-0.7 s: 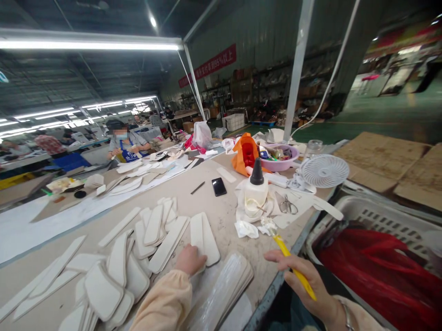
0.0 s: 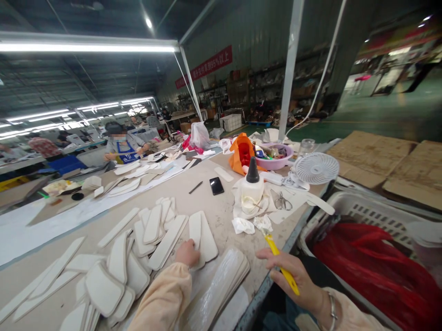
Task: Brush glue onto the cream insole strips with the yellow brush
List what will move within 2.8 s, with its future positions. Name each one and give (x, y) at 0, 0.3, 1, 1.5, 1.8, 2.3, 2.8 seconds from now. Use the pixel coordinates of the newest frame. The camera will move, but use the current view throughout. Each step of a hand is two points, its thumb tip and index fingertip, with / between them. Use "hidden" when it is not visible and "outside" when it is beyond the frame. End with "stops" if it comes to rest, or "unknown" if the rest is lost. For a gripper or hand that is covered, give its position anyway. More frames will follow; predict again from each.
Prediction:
yellow glue brush: (278, 257) (279, 257) (265, 271) (257, 263) (244, 248) (238, 243) (239, 243)
cream insole strip: (195, 235) (186, 236) outside (234, 329) (215, 301) (211, 294) (213, 293)
left hand: (199, 247)/(194, 248) (181, 241)/(181, 245) outside outside outside (189, 319)/(183, 314) (190, 318)/(187, 313)
right hand: (271, 272)/(268, 269) (269, 271)/(267, 267) (256, 280)/(260, 284) (245, 273)/(253, 275) (234, 256)/(237, 257) (231, 254)/(229, 252) (233, 252)/(230, 248)

